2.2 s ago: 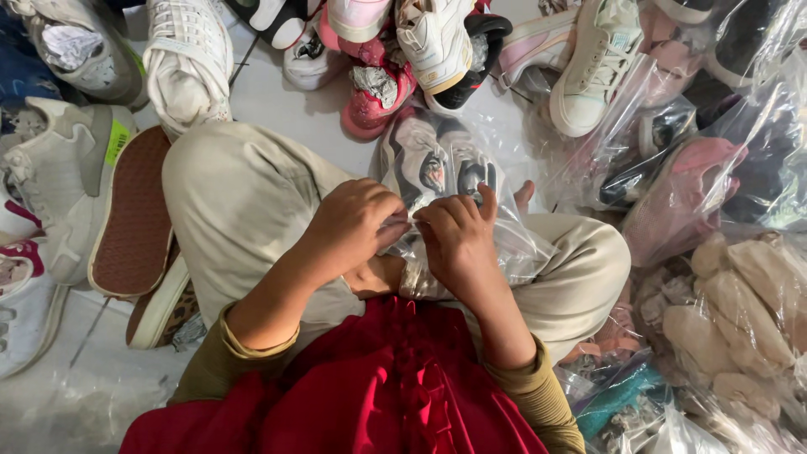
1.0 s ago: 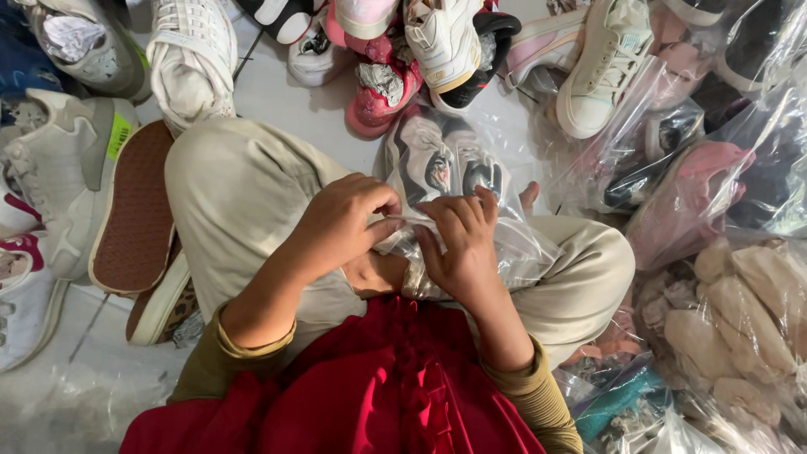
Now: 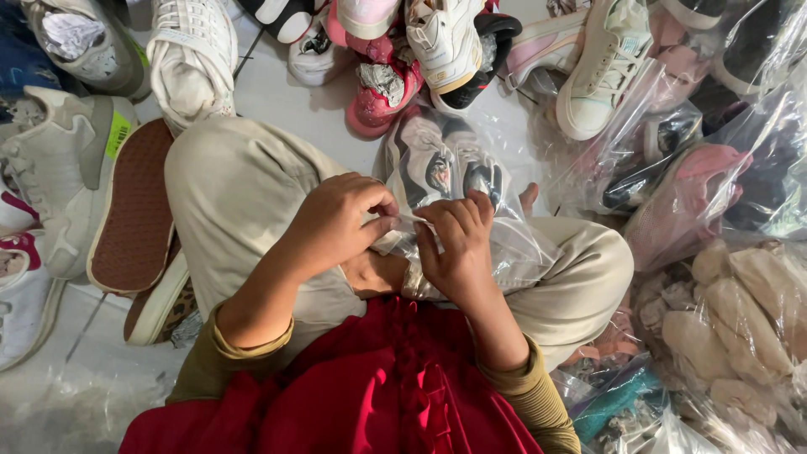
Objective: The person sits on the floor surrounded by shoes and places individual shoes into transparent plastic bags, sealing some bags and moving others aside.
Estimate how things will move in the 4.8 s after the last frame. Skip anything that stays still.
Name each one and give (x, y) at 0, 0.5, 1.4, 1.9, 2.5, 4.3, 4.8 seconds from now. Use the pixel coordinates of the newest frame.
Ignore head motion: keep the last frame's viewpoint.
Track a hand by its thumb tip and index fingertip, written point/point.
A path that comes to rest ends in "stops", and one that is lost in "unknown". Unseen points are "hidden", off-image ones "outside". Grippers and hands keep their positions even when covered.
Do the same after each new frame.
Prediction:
clear bag with grey and white sneakers: (456, 195) (456, 197) (456, 195) (458, 194) (454, 193) outside hidden
left hand: (394, 222)/(387, 214) (396, 223)/(388, 220) (413, 228)/(400, 221) (420, 229)/(402, 218) (398, 189)/(387, 184) (383, 223)/(400, 207) (413, 230)/(413, 199)
right hand: (416, 220)/(417, 215) (411, 219)/(414, 223) (411, 222)/(416, 223) (414, 223)/(421, 224) (456, 228)/(472, 232) outside unknown

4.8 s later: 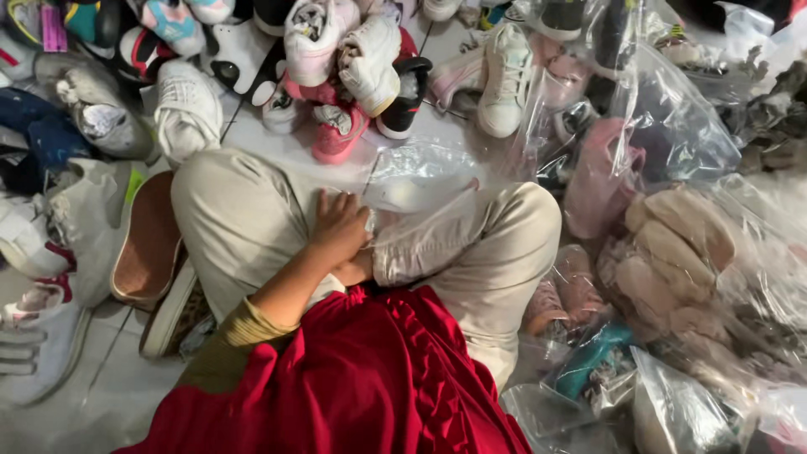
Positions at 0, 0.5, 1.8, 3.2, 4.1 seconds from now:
small clear zip bag: (422, 202) (411, 192) (422, 229) (388, 172) (346, 189)
left hand: (371, 238)/(365, 212) (398, 256)/(394, 239) (381, 179)/(379, 189) (358, 228)/(356, 228) (190, 276)/(134, 257)

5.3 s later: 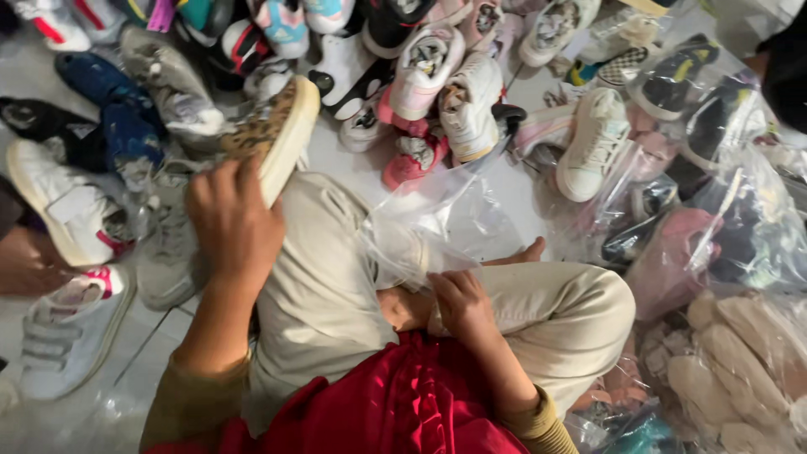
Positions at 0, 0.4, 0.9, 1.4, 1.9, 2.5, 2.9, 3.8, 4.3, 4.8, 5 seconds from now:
leopard-print sneaker with brown sole: (265, 139) (313, 119) (280, 145) (294, 140) stops
white velcro sneaker with red heel: (63, 202) (63, 202) (63, 202) (63, 202) (57, 191) (124, 194) (132, 191) (129, 183) stops
white velcro sneaker with red heel: (73, 330) (73, 330) (73, 330) (47, 345) (84, 299) stops
large clear zip bag: hidden hidden hidden (9, 280) (9, 280) (9, 280) (9, 280) (54, 245) (57, 232) (34, 224) (35, 203)
left hand: (270, 190)/(256, 161) (310, 160)/(317, 143) (291, 211)/(289, 201) (150, 296)/(77, 295) (135, 221)/(35, 221) (110, 206)/(124, 213) (141, 249)/(127, 221) (121, 220)/(92, 208) (114, 226)/(97, 212) (127, 206)/(82, 196) (101, 201)/(94, 210)
right hand: (438, 285)/(433, 277) (447, 285)/(444, 270) (451, 285)/(451, 282) (448, 280)/(451, 275) (448, 282)/(448, 277) (440, 281)/(443, 275) (437, 281)/(442, 273) (433, 286)/(440, 277) (436, 285)/(439, 276) (436, 283)/(443, 281) (436, 284)/(443, 283)

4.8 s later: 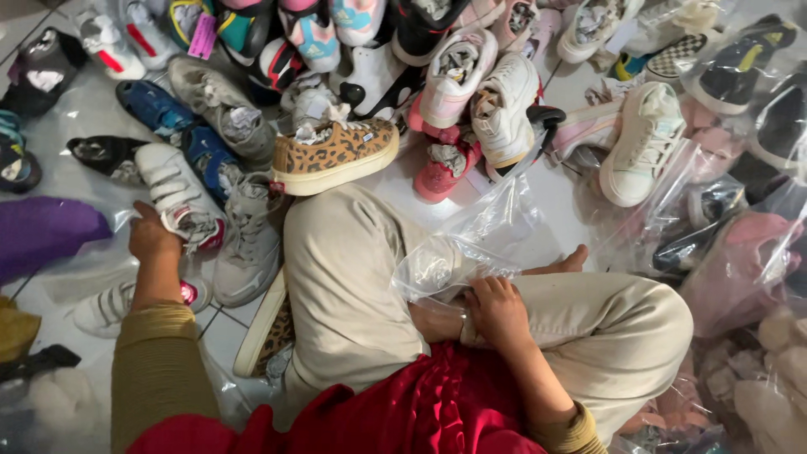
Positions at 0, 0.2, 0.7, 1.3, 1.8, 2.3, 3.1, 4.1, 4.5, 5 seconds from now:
small clear zip bag: (473, 246) (470, 248) (464, 243) (466, 242) (462, 250) (506, 220) (517, 207) hidden hidden hidden
white velcro sneaker with red heel: (180, 195) (180, 195) (175, 183) (191, 225) stops
large clear zip bag: (101, 233) (102, 214) (86, 186) (379, 81) (464, 150) (393, 263) stops
blue child's shoe with purple tag: (154, 107) (154, 107) (154, 107) (154, 107) (154, 107) (154, 107) (154, 107) (207, 106) (396, 145) (473, 255)
medium clear zip bag: hidden hidden hidden (91, 114) (91, 114) (91, 114) (100, 116) (126, 123) outside (521, 188)
black child's shoe with white logo: (107, 156) (107, 156) (107, 156) (107, 156) (107, 156) (101, 154) (124, 209) stops
left hand: (178, 215)/(140, 207) (156, 211)/(151, 219) (97, 196)/(84, 176) (398, 204)/(408, 178) (364, 211)/(356, 173) (185, 158)/(156, 139) (146, 119)/(125, 114) (220, 144)/(181, 112) (341, 200)/(334, 131) (437, 261)/(437, 231)
right hand: (469, 293)/(475, 290) (469, 294)/(476, 293) (464, 296)/(470, 291) (468, 302)/(470, 290) (480, 307)/(480, 293) (480, 300)/(480, 288) (481, 294)/(479, 277) (581, 231)/(579, 239) (452, 166)/(453, 68) (508, 227)/(513, 231)

